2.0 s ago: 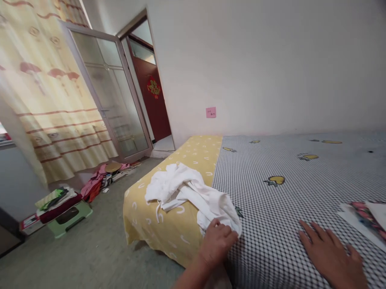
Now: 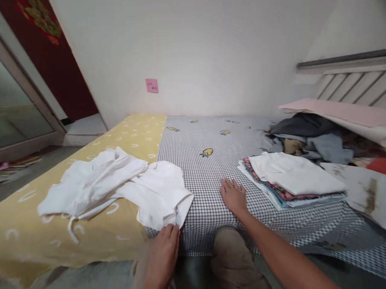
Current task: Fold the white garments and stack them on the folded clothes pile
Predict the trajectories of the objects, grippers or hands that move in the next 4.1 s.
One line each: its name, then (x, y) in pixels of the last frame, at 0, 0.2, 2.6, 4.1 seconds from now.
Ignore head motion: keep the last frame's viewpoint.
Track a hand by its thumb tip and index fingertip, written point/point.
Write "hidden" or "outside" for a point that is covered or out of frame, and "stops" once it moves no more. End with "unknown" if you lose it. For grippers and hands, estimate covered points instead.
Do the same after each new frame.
white collared short-sleeve shirt: (162, 193) (157, 195) hidden (197, 209)
left hand: (173, 235)/(179, 233) (173, 234)/(179, 230) (194, 254)/(200, 252) (168, 229)/(176, 234)

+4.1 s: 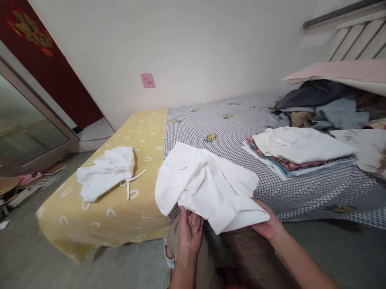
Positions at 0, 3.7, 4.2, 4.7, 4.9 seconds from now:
white collared short-sleeve shirt: (208, 187) (201, 173) (205, 180) (205, 178) (203, 177)
left hand: (184, 203)/(192, 208) (139, 117)/(145, 116) (167, 190)/(165, 183) (162, 211)/(156, 214) (166, 208)/(161, 216)
right hand: (246, 200)/(243, 200) (254, 110)/(245, 113) (247, 162)/(245, 161) (239, 194)/(240, 193) (243, 200)/(246, 197)

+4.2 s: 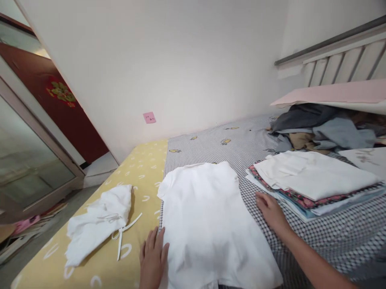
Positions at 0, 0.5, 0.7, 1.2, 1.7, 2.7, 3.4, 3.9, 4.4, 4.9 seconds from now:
white collared short-sleeve shirt: (210, 223) (209, 220) (206, 220) (210, 223) (208, 219) (205, 207) stops
left hand: (165, 241)/(164, 230) (158, 277)/(151, 280) (164, 270)/(158, 284) (158, 288)/(157, 287) (169, 281)/(168, 285) (144, 288)/(142, 287) (189, 208)/(184, 198) stops
right hand: (254, 198)/(251, 195) (253, 244)/(255, 241) (259, 256)/(263, 249) (268, 251)/(273, 249) (266, 267)/(265, 255) (283, 232)/(275, 220) (206, 205)/(203, 201) (222, 189)/(222, 180) unknown

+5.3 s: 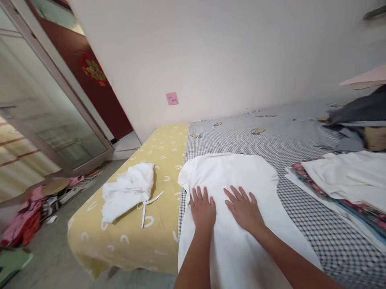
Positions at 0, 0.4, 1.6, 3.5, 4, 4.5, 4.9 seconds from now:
white collared short-sleeve shirt: (228, 218) (228, 218) (228, 218) (228, 218) (228, 218) (240, 218) (243, 218)
left hand: (209, 198)/(204, 187) (209, 203)/(205, 192) (212, 226)/(207, 210) (185, 199)/(184, 193) (173, 279)/(187, 279) (194, 271)/(188, 261) (213, 285)/(222, 275)

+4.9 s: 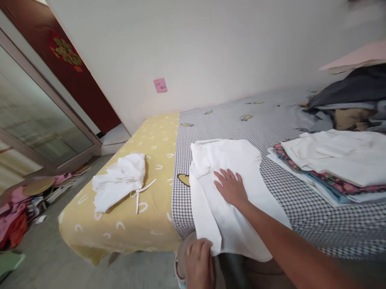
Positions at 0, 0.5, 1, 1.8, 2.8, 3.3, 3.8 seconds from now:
white collared short-sleeve shirt: (230, 197) (231, 196) (231, 195) (230, 196) (228, 184) (228, 177) (229, 177)
right hand: (216, 182)/(215, 173) (212, 182)/(202, 176) (228, 178)/(222, 170) (227, 182)/(224, 172) (227, 184)/(221, 174) (204, 142)/(205, 140) (198, 142)/(196, 141)

